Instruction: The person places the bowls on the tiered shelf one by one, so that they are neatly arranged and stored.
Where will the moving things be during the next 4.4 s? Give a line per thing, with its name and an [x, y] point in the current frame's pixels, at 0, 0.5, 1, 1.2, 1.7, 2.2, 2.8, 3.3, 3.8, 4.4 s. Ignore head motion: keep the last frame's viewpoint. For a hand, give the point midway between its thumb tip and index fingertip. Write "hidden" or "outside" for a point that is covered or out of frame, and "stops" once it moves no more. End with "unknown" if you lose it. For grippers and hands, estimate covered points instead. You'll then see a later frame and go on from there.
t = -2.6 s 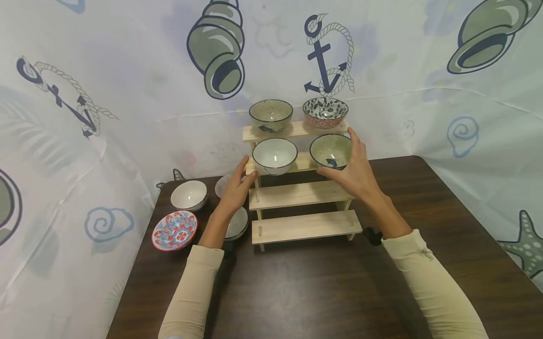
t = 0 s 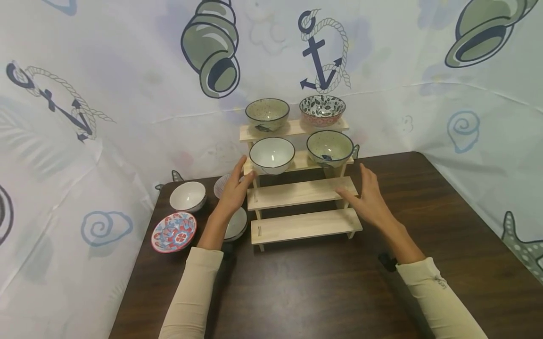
white bowl with dark rim: [236, 224] [236, 224] [236, 224] [236, 224] [236, 224] [236, 224] [226, 226] [228, 223] [229, 221] [217, 213]
left hand: [242, 163] [239, 163] [213, 186] [211, 203] [212, 226] [219, 225] [222, 225] [222, 222] [219, 221] [206, 215]
right hand: [343, 175] [337, 180] stops

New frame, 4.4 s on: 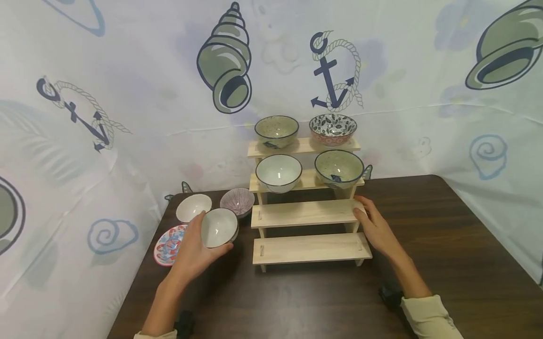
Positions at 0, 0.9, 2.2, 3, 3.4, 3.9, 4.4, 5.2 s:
white bowl with dark rim: [219, 229] [209, 223] [217, 224] [234, 226] [244, 227] [254, 225] [265, 225] [287, 224]
left hand: [211, 227] [202, 221] [211, 224] [227, 227] [237, 227] [247, 227] [257, 225] [278, 225]

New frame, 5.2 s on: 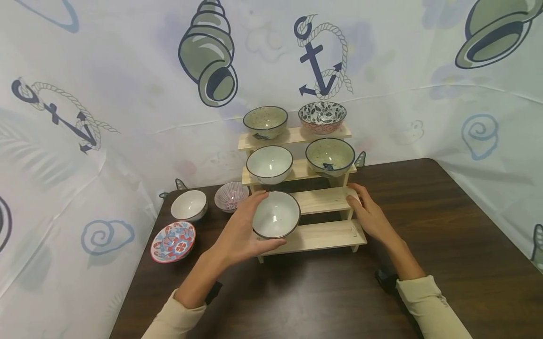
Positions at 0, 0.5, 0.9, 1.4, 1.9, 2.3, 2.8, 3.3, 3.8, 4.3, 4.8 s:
white bowl with dark rim: [276, 216] [287, 215] [293, 216] [296, 214] [303, 212] [307, 212] [313, 209] [320, 208] [327, 205] [327, 203] [330, 202]
left hand: [270, 217] [281, 217] [287, 217] [290, 215] [296, 214] [301, 213] [306, 211] [314, 208] [319, 206] [321, 203] [324, 201]

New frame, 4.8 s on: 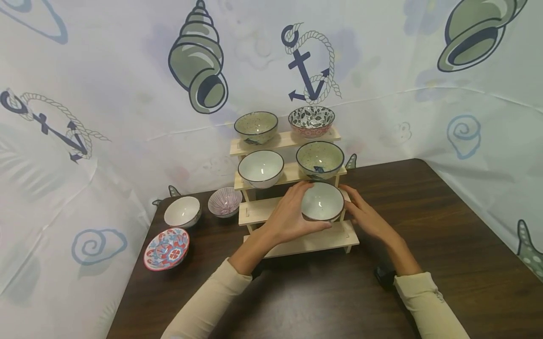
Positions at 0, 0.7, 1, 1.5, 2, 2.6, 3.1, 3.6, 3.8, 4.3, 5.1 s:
left hand: [315, 203] [321, 199] [320, 198] [319, 198] [306, 198] [297, 201] [290, 209] [279, 215] [274, 216] [262, 219] [247, 216]

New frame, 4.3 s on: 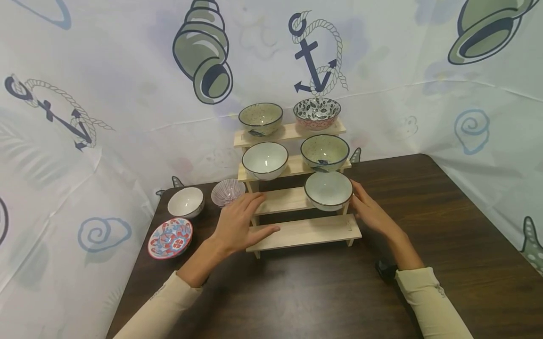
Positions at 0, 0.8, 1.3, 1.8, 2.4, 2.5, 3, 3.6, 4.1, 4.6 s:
left hand: [266, 212] [250, 208] [239, 203] [232, 197] [224, 192] stops

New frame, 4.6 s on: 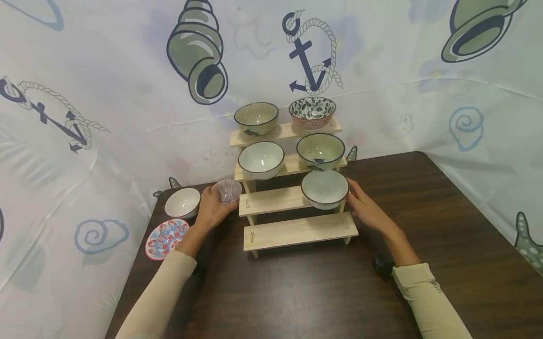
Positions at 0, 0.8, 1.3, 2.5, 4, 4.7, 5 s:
purple striped bowl: [226, 192] [217, 190] [212, 191] [202, 193] [201, 203] [202, 213] [207, 217]
left hand: [223, 194] [214, 192] [208, 191] [199, 193] [198, 205] [201, 215] [205, 219]

